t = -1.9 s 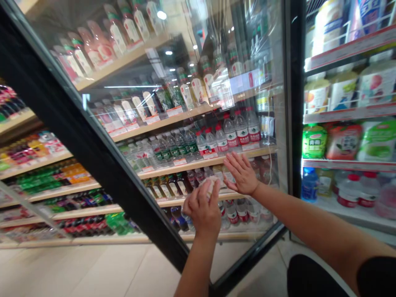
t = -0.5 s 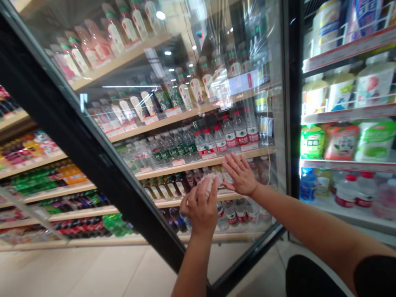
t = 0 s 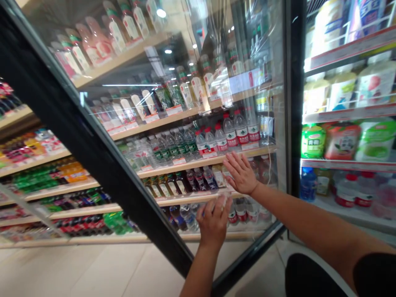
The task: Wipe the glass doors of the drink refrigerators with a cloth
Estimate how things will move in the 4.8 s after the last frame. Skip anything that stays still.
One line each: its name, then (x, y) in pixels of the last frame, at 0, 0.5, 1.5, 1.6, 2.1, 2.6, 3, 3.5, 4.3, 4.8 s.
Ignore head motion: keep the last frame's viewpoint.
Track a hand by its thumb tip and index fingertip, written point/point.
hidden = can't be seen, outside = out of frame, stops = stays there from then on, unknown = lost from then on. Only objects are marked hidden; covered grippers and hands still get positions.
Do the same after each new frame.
small white cloth: (222, 199) (224, 202) (213, 195) (212, 197) (215, 185) (211, 180) (211, 180) (213, 164) (217, 181) (219, 181)
left hand: (222, 204)/(230, 197) (226, 207)/(233, 200) (212, 206)/(215, 192) (207, 208)/(209, 192) (199, 191)/(185, 181) stops
right hand: (226, 176)/(224, 161) (226, 176)/(223, 161) (225, 203)/(214, 199) (227, 198)/(216, 195) (226, 188)/(213, 183) (221, 184)/(209, 180) (220, 181)/(207, 174) (220, 171)/(208, 166) (225, 184)/(213, 182) (227, 183)/(215, 179)

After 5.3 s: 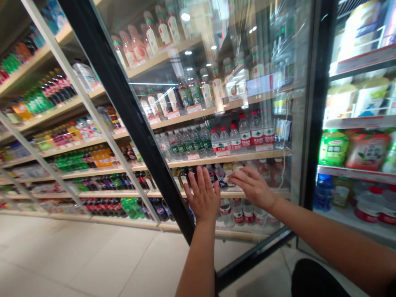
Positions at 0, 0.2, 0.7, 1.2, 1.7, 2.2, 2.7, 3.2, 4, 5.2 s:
small white cloth: (232, 177) (231, 201) (232, 173) (230, 152) (224, 156) (218, 167) (213, 158) (212, 136) (226, 137) (226, 151)
right hand: (240, 186)/(230, 181) (236, 204)/(228, 202) (239, 175)/(227, 169) (238, 162)/(228, 154) (229, 164)/(220, 153) (223, 168)/(213, 160) (219, 164)/(208, 157) (221, 144)/(210, 136) (234, 147)/(224, 138) (236, 160)/(224, 154)

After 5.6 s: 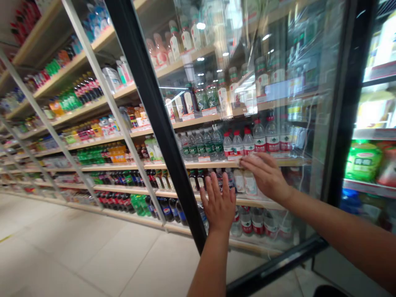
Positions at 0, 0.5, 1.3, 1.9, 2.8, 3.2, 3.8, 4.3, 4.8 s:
small white cloth: (244, 163) (249, 153) (252, 156) (241, 179) (243, 201) (246, 193) (247, 151) (240, 146) (241, 166)
right hand: (252, 171)/(241, 163) (256, 165)/(248, 155) (255, 168)/(248, 158) (251, 182)/(241, 174) (252, 203)/(240, 200) (253, 192)/(242, 188) (255, 160)/(246, 152) (248, 157)/(239, 148) (247, 168)/(238, 160)

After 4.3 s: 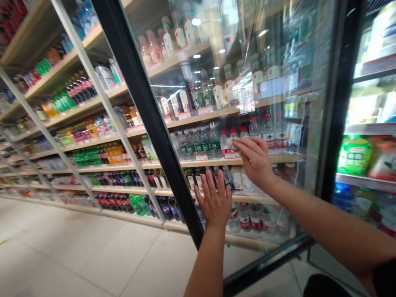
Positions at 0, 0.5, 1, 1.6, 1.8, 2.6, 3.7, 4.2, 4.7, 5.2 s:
small white cloth: (234, 144) (235, 163) (228, 172) (235, 140) (227, 169) (233, 160) (244, 156) (247, 150) (247, 155) (237, 175)
right hand: (242, 155)/(233, 146) (241, 165)/(232, 158) (235, 172)/(224, 166) (243, 150)/(233, 142) (236, 170)/(224, 163) (241, 164)/(230, 157) (250, 163)/(240, 157) (252, 158)/(244, 151) (252, 163)/(244, 154) (245, 176)/(235, 169)

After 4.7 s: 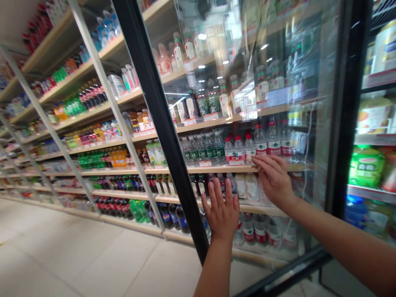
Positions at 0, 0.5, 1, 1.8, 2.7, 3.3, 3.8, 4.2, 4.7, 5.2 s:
small white cloth: (256, 163) (245, 184) (244, 187) (248, 186) (250, 195) (252, 157) (250, 161) (247, 160) (236, 175) (244, 159)
right hand: (260, 172)/(253, 162) (253, 184)/(243, 177) (254, 188)/(242, 181) (258, 187)/(247, 179) (256, 195)/(245, 188) (259, 168)/(250, 160) (257, 170)/(248, 161) (252, 171)/(245, 162) (244, 173)/(233, 165) (252, 165)/(242, 159)

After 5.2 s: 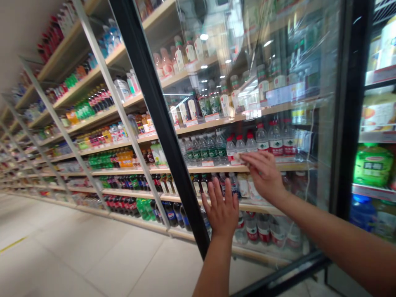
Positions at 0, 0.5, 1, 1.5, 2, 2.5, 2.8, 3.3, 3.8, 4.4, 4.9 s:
small white cloth: (243, 159) (246, 146) (262, 165) (251, 196) (249, 212) (250, 181) (242, 190) (238, 166) (233, 135) (225, 100) (245, 102)
right hand: (250, 165)/(240, 159) (256, 157)/(246, 149) (269, 173)/(259, 163) (256, 201)/(248, 192) (255, 211)/(244, 205) (256, 187)/(245, 180) (250, 191)/(239, 184) (246, 171)/(235, 165) (245, 146)/(232, 140) (235, 102)/(221, 95) (260, 100)/(247, 92)

